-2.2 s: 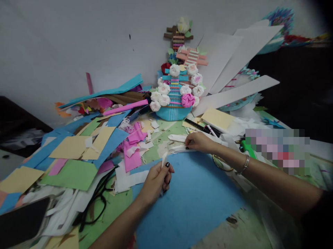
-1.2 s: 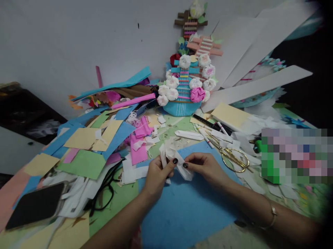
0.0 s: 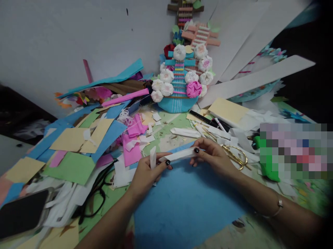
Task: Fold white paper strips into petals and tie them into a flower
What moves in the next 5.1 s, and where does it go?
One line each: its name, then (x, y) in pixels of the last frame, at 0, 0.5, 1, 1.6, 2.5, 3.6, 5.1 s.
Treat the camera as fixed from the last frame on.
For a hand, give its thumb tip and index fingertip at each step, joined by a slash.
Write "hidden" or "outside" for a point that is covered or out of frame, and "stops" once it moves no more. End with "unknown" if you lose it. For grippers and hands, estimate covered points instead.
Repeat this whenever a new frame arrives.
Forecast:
folded white paper strip: (181, 156) (179, 159) (181, 162) stops
left hand: (171, 161)/(171, 154) (171, 161)/(171, 153) (172, 163)/(175, 156) (169, 160)/(169, 156) (166, 158)/(167, 155) (172, 163)/(170, 156) (170, 166)/(173, 160)
right hand: (195, 150)/(195, 149) (189, 160)/(185, 156) (191, 159)/(186, 157) (193, 158)/(183, 151) (191, 154)/(192, 156) (188, 168)/(182, 158) (193, 162)/(187, 160)

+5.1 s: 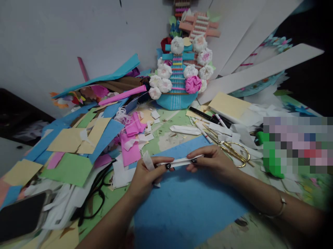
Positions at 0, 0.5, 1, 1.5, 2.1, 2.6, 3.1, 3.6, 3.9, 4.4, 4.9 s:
bundle of folded white paper strips: (149, 163) (149, 161) (148, 164) (146, 164) (146, 164) (150, 157) (144, 156) (160, 165) (158, 166) (163, 170) (171, 167)
folded white paper strip: (180, 163) (179, 157) (179, 159) (181, 161) (179, 165) (176, 160) (174, 159) (167, 171) (167, 171) (167, 174) hidden
left hand: (169, 165)/(173, 159) (169, 161)/(169, 152) (171, 166)/(169, 155) (166, 167)/(170, 158) (168, 169)/(168, 168) (168, 158)/(166, 159) (164, 154)/(163, 154) (179, 166)/(174, 165) (178, 172)/(168, 167) (173, 163)/(173, 169) (176, 167)/(185, 168)
right hand: (193, 161)/(187, 158) (191, 159)/(186, 152) (191, 161)/(186, 153) (194, 161)/(187, 153) (190, 164)/(185, 161) (191, 160)/(185, 157) (187, 162)/(184, 164) (178, 181)/(171, 183) (176, 181)/(170, 183) (172, 184)/(173, 188) (191, 171)/(184, 162)

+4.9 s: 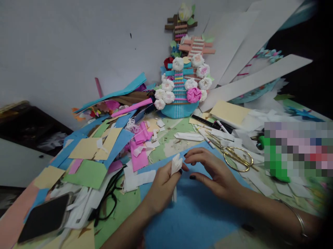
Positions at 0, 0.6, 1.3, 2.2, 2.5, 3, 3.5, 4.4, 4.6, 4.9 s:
bundle of folded white paper strips: (176, 170) (180, 178) (180, 172) (182, 175) (185, 175) (189, 178) (186, 175) (192, 181) stops
folded white paper strip: (189, 137) (189, 137) (189, 137) (189, 137) (189, 137) (186, 137) (184, 159) (189, 176) (190, 176) (190, 172)
left hand: (181, 170)/(188, 171) (182, 180)/(189, 173) (176, 178)/(177, 175) (184, 176)/(185, 174) (182, 175)/(183, 177) (183, 179)/(187, 180) (179, 173)/(184, 173) (186, 180)/(190, 179) (186, 179)/(188, 178) (184, 178)/(185, 180)
right hand: (193, 172)/(187, 164) (191, 175)/(186, 176) (194, 165)/(190, 167) (194, 170)/(189, 172) (196, 149)/(192, 149) (194, 137)/(191, 136) (190, 159)/(187, 157) (193, 174)/(187, 175) (196, 174)/(191, 174) (203, 169)/(195, 174)

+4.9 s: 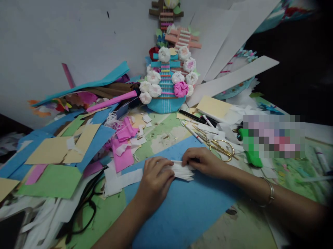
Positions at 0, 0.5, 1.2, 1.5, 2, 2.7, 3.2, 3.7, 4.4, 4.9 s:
folded white paper strip: (179, 167) (180, 154) (183, 149) (183, 151) (179, 154) stops
left hand: (173, 173)/(174, 176) (175, 176)/(177, 178) (172, 169)/(177, 172) (173, 172)/(178, 175) (175, 172)/(181, 173) (175, 172)/(180, 175) (178, 179)/(185, 180) (182, 184)/(188, 186) (180, 177)/(186, 179) (177, 175)/(185, 178)
right hand: (191, 163)/(184, 168) (191, 157)/(186, 157) (194, 154)/(191, 153) (193, 155)/(190, 155) (187, 173)/(181, 157) (190, 169)/(181, 160) (186, 169)/(181, 159) (185, 173)/(182, 161) (191, 174)/(182, 163) (190, 173)/(182, 159)

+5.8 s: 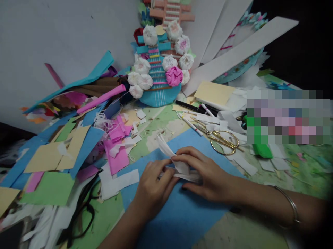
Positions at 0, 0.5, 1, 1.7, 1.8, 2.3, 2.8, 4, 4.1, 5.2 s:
bundle of folded white paper strips: (182, 176) (177, 172) (179, 171) (177, 169) (178, 171) (183, 179) (184, 178) (176, 174) (178, 175) (174, 181)
folded white paper strip: (172, 154) (174, 152) (175, 150) (176, 154) (176, 154) (175, 164) (178, 169) (176, 171) hidden hidden
left hand: (176, 176)/(177, 174) (175, 176)/(175, 169) (174, 176)/(174, 174) (174, 174)/(176, 170) (174, 174)/(178, 170) (175, 178)/(182, 175) (172, 179)/(179, 178) (175, 175)/(177, 163) (175, 174)/(176, 170) (163, 183)/(173, 179)
right hand: (185, 184)/(172, 160) (191, 171)/(174, 155) (189, 169)/(175, 154) (189, 167)/(175, 156) (185, 173)/(176, 156) (187, 169)/(181, 166) (188, 168)/(182, 169) (189, 175)/(180, 176) (188, 187)/(180, 176) (191, 169)/(182, 174)

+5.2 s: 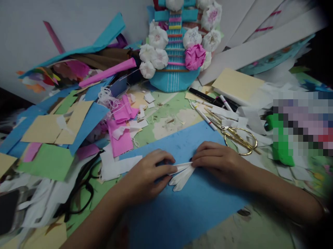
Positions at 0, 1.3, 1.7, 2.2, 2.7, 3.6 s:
bundle of folded white paper strips: (182, 174) (184, 171) (186, 168) (185, 169) (182, 165) (181, 166)
left hand: (170, 174)/(180, 171) (186, 184)/(185, 162) (180, 174)/(186, 169) (180, 170)/(186, 168) (181, 166)/(183, 162) (181, 166)/(184, 157)
right hand: (202, 164)/(191, 168) (199, 164)/(191, 160) (199, 167)/(193, 168) (199, 165)/(193, 164) (195, 163)/(184, 160) (189, 168)/(181, 164)

